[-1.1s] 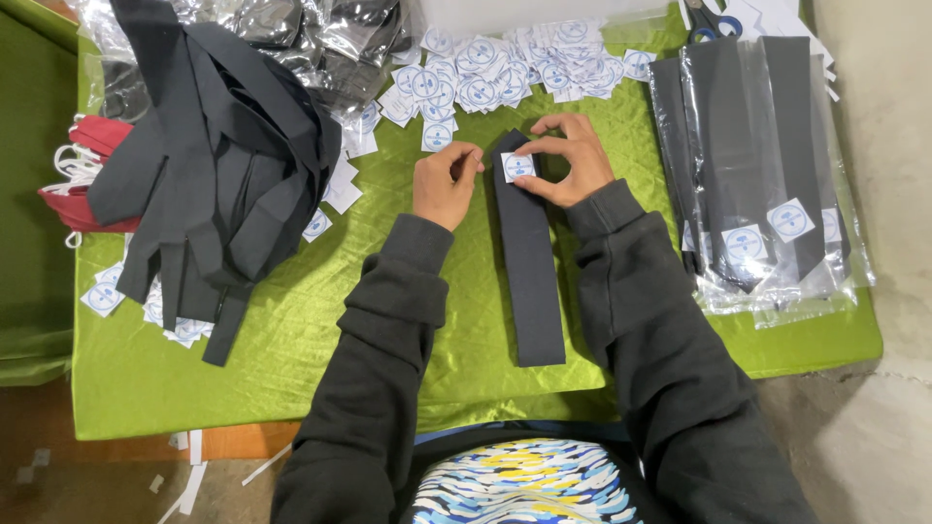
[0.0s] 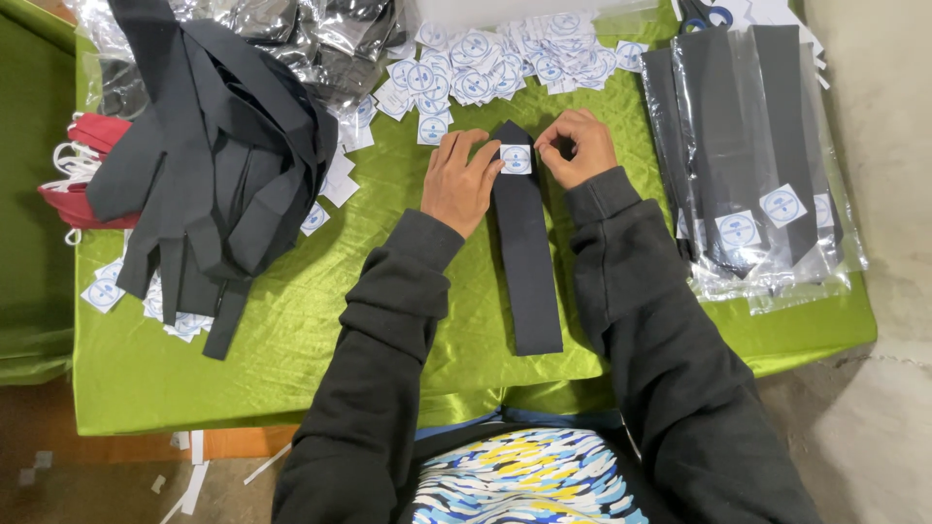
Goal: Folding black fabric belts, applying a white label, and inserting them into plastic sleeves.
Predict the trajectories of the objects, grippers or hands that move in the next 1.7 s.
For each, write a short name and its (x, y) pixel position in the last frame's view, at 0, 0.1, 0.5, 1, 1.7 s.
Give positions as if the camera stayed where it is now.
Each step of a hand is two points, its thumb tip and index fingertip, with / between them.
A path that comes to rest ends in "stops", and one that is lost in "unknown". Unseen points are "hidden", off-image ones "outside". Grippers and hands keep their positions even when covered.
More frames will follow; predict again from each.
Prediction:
left hand: (499, 160)/(496, 149) (507, 165)/(495, 148) (509, 176)/(495, 152) (445, 130)/(456, 128) (445, 132)/(455, 132)
right hand: (540, 147)/(541, 145) (537, 149)/(536, 143) (529, 156)/(526, 145) (551, 14)/(551, 11) (527, 13)/(548, 20)

